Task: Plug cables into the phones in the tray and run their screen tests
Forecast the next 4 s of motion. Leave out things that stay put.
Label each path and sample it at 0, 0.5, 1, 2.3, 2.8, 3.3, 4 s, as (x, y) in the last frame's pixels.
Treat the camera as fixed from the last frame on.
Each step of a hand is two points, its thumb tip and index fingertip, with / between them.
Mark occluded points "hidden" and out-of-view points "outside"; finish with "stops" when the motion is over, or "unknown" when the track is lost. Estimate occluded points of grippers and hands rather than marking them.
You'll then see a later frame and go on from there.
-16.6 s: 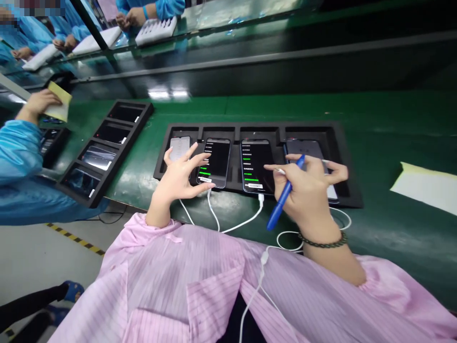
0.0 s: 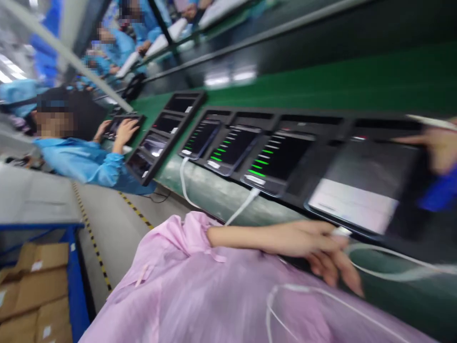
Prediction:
white earphone cable: hidden outside outside outside (422, 312) outside outside
white charging cable: (185, 191) (185, 191) (185, 191) (192, 198) (191, 201) (195, 205) (231, 219)
white charging cable: (241, 208) (241, 208) (241, 208) (241, 208) (241, 208) (241, 208) (247, 199)
white charging cable: (340, 233) (306, 239) (314, 238) (300, 248) stops
left hand: (348, 243)/(365, 280) (374, 239)/(329, 239) (386, 236)/(341, 243) (183, 161)/(183, 164) (188, 158)/(185, 164) (201, 165)/(197, 175) (259, 194)/(248, 200)

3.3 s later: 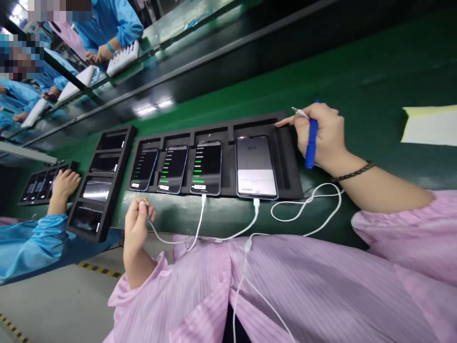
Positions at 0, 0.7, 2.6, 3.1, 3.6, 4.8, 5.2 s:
blue pen: (313, 145) (311, 154) hidden hidden (410, 255) (274, 179) (233, 201)
white earphone cable: (327, 232) (362, 236) hidden hidden (309, 247) (277, 220) (301, 197)
white charging cable: (160, 237) (197, 231) (169, 240) (167, 233) (172, 235) (168, 229) (168, 228)
white charging cable: (199, 226) (199, 208) (172, 239) (169, 233) (176, 235) (171, 224) (171, 225)
left hand: (148, 197)/(150, 207) (205, 199)/(201, 208) (140, 188)/(156, 191) (110, 199)/(133, 209) (141, 185)/(152, 194) (159, 177)/(169, 179) (156, 179)/(167, 182)

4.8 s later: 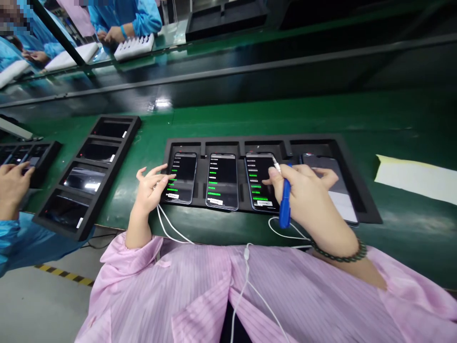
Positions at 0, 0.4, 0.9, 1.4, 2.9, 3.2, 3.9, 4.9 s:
blue pen: (286, 197) (243, 212) (266, 226) (266, 187) hidden hidden (428, 228) (416, 217)
white earphone cable: (286, 236) (314, 218) (246, 255) (282, 243) hidden hidden (365, 269) (367, 281)
white charging cable: (167, 233) (168, 233) (166, 232) (169, 229) (181, 233) (221, 252) (241, 252) hidden
white charging cable: (175, 229) (175, 230) (173, 229) (178, 227) (189, 233) (227, 255) (248, 248) hidden
white charging cable: (272, 241) (272, 241) (272, 241) (272, 241) (272, 241) (272, 241) (272, 241) (293, 216)
left hand: (168, 177)/(175, 181) (165, 179)/(173, 184) (164, 183)/(175, 189) (165, 168)/(174, 170) (167, 188)/(166, 201) (247, 204)/(228, 215) (297, 199)/(279, 212) (343, 233)/(309, 231)
right hand: (271, 170)/(269, 183) (230, 185)/(230, 190) (243, 192)/(238, 194) (252, 166)/(251, 171) unknown

